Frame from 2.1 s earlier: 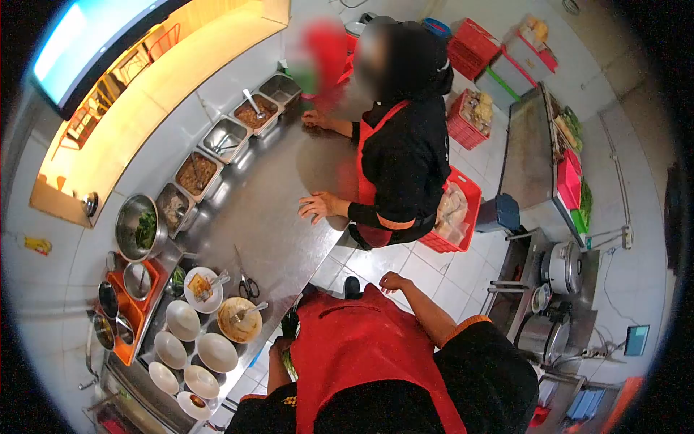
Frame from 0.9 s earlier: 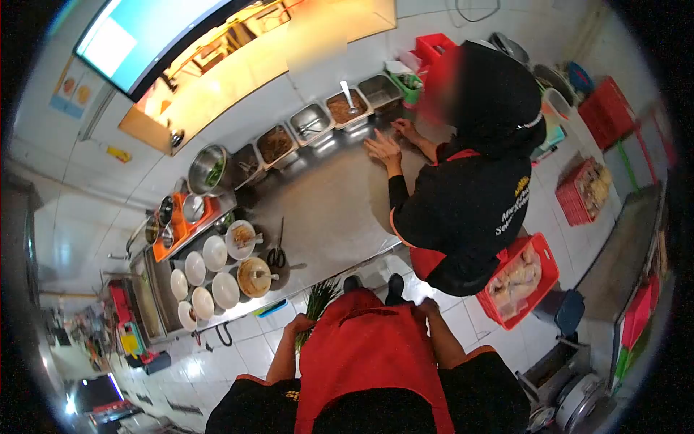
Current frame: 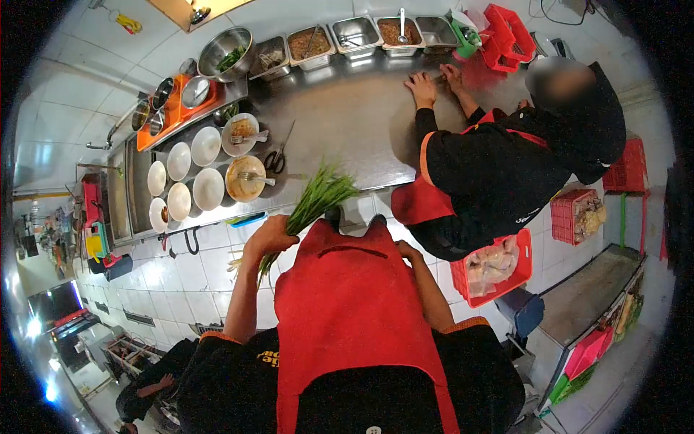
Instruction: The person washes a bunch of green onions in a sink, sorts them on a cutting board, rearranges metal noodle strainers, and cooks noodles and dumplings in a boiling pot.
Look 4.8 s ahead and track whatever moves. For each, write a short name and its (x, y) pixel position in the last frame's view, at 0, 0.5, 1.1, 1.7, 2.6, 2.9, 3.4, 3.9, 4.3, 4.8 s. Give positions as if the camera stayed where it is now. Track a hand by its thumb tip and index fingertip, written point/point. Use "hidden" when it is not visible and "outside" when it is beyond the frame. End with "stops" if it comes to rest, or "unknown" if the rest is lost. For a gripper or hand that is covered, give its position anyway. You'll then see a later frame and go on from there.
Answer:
bunch of green onions: (305, 212) (310, 209) (323, 200) (326, 205) (307, 207) (315, 208) (328, 208) (325, 205) stops
left hand: (295, 236)/(288, 234) (296, 234)/(292, 230) (304, 228)/(301, 222) (307, 228)/(304, 221) (297, 233)/(292, 229) (304, 233)/(295, 233) (313, 237)/(307, 230) (312, 234)/(304, 229) (308, 229)/(302, 221) (306, 231)/(298, 228)
right hand: (392, 245)/(392, 246) (396, 252)/(398, 256) (389, 253)/(393, 254) (395, 263)/(395, 265) (391, 252)/(391, 254) (392, 254)/(392, 255) (394, 259)/(395, 261) (394, 253)/(395, 260) (392, 249)/(394, 254) (391, 249)/(388, 250)

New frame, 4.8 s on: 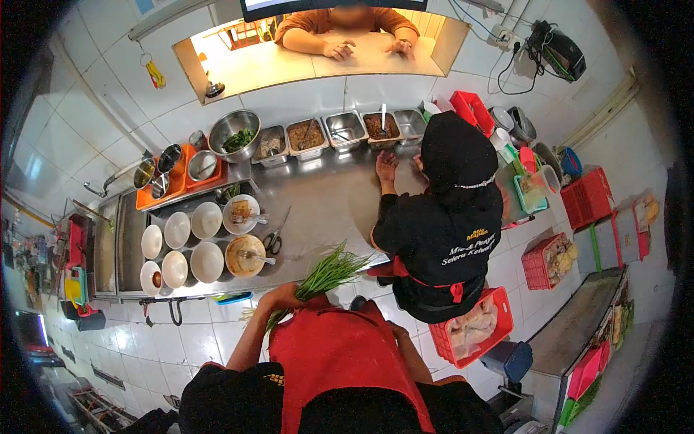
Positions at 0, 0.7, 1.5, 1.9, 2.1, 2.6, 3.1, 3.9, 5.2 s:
bunch of green onions: (321, 279) (313, 283) (318, 285) (322, 289) (321, 290) (324, 290) (321, 290) (306, 341) (418, 391)
left hand: (308, 303)/(299, 302) (304, 309)/(297, 308) (309, 312)/(300, 310) (312, 315)/(303, 309) (312, 315)/(303, 307) (309, 313)/(300, 303) (306, 312)/(298, 306) (306, 346)/(302, 346) (397, 386)/(389, 390)
right hand: (379, 321)/(375, 323) (375, 324)/(375, 326) (376, 325)/(376, 326) (376, 327)/(376, 328) (376, 327)/(375, 328) (374, 329)/(374, 330) (375, 340)/(373, 340) (407, 360)/(407, 359) (467, 234)/(465, 232)

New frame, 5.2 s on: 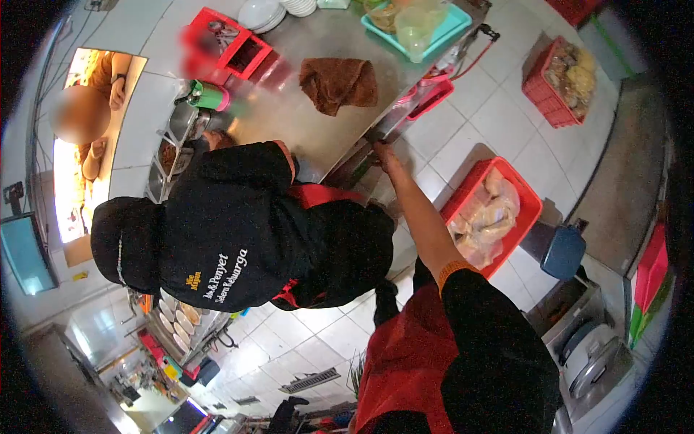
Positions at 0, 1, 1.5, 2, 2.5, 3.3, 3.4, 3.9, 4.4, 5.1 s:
bunch of green onions: (356, 376) (357, 376) (358, 375) (361, 410) (344, 408) (278, 374) (273, 372) (240, 353) (223, 362) (163, 344)
white cutting board: hidden (404, 165) (507, 252) (322, 390) (244, 383) (157, 266) (161, 261) (192, 240) (173, 258) (182, 253)
green-handled knife: hidden (445, 156) (533, 255) (329, 376) (240, 363) (157, 245) (162, 241) (197, 226) (184, 245) (184, 245)
left hand: (315, 382)/(314, 383) (354, 399)/(355, 400) (368, 384)/(369, 382) (363, 415)/(368, 412) (352, 419)/(357, 414) (283, 381)/(290, 380) (277, 378)/(284, 377) (243, 359)/(249, 361) (227, 369)/(229, 371) (171, 355)/(172, 355)
right hand: (367, 141)/(369, 135) (463, 166)/(457, 155) (561, 290)/(553, 269) (347, 387)/(343, 379) (224, 366)/(232, 364) (148, 249)/(159, 247) (152, 242)/(162, 240) (196, 233)/(206, 223) (178, 267)/(171, 259) (187, 276)/(172, 265)

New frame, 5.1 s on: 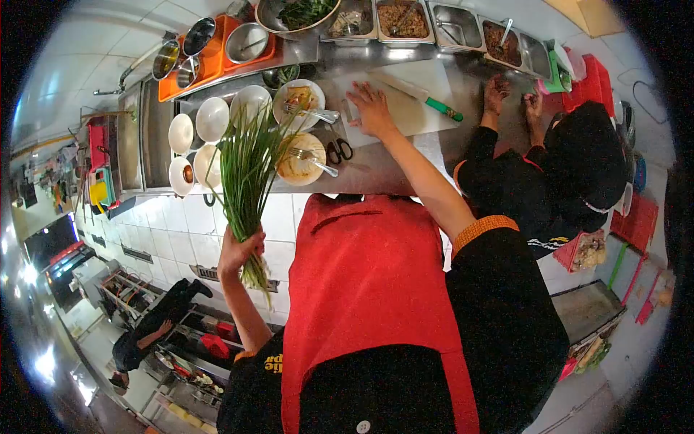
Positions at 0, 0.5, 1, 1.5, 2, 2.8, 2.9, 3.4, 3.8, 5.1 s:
bunch of green onions: (247, 195) (280, 125) (278, 135) (268, 137) (263, 137) (270, 131) (268, 134) (271, 135) (274, 136) (347, 85)
white cutting board: (397, 102) (393, 118) stops
green-handled knife: (418, 95) (418, 95) (410, 112) (415, 122) (409, 129) (399, 133) (428, 120) (407, 117) (412, 118) (435, 129)
left hand: (262, 230)/(258, 228) (295, 163)/(289, 163) (297, 164)/(293, 166) (286, 163)/(283, 163) (282, 164)/(278, 164) (285, 158)/(281, 163) (285, 160)/(280, 165) (286, 162)/(284, 166) (289, 166)/(286, 167) (366, 117)/(358, 109)
right hand: (352, 122)/(348, 90) (366, 123)/(374, 97) (424, 127)/(430, 119) (421, 140)/(426, 144) (410, 147)/(418, 154) (412, 145)/(419, 151) (423, 136)/(428, 144) (420, 126)/(427, 131) (426, 130)/(431, 139) (379, 149)/(387, 125)

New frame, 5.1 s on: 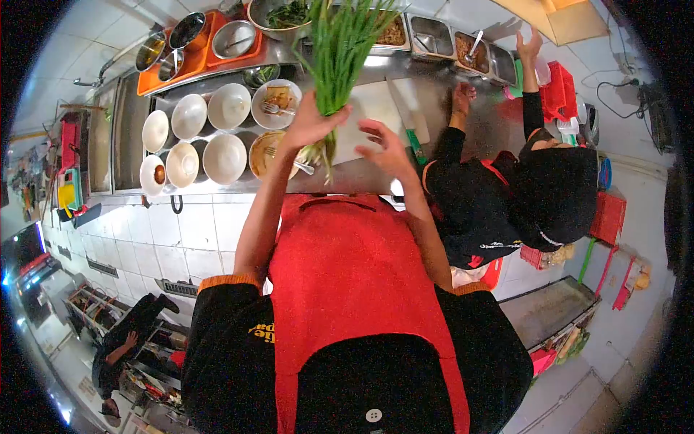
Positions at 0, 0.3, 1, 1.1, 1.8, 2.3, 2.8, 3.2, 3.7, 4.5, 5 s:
bunch of green onions: (335, 78) (383, 83) (377, 87) (376, 89) (344, 128) (337, 128) (343, 130) (341, 130) (345, 130) stops
left hand: (351, 108)/(343, 101) (395, 107)/(387, 95) (391, 123)/(386, 93) (390, 124)/(386, 92) (330, 170)/(327, 165) (373, 122)/(369, 106) (376, 119)/(374, 114) (383, 120)/(372, 104) (379, 107)/(371, 105) (376, 101)/(371, 96) (373, 101)/(369, 97)
right hand: (358, 143)/(366, 122) (351, 122)/(363, 97) (376, 104)/(372, 91) (382, 97)/(370, 90) (369, 123)/(357, 109) (410, 125)/(414, 112) (402, 126)/(405, 126) (406, 122)/(408, 123) (400, 128)/(401, 119) (412, 117)/(406, 111) (395, 117)/(388, 98)

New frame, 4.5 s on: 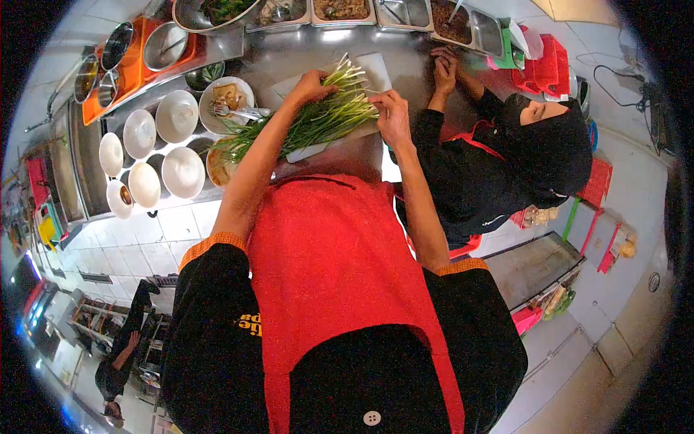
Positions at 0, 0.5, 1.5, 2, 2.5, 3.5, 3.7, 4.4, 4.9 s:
bunch of green onions: (309, 119) (306, 120) (303, 126) (293, 127) (301, 128) (307, 123) (301, 124) (304, 133) (358, 174)
left hand: (337, 86)/(332, 78) (334, 85)/(330, 79) (334, 82)/(332, 68) (328, 120)/(326, 119) (329, 103)/(327, 98) (307, 131)/(307, 124) (309, 140)/(308, 132) (317, 97)/(315, 82) (315, 89)/(315, 70)
right hand: (379, 104)/(372, 99) (361, 105)/(350, 84) (355, 118)/(355, 117) (358, 119)/(355, 113) (357, 121)/(356, 92) (364, 131)/(358, 107) (357, 128)/(347, 106) (361, 136)/(363, 135) (438, 212)/(438, 204)

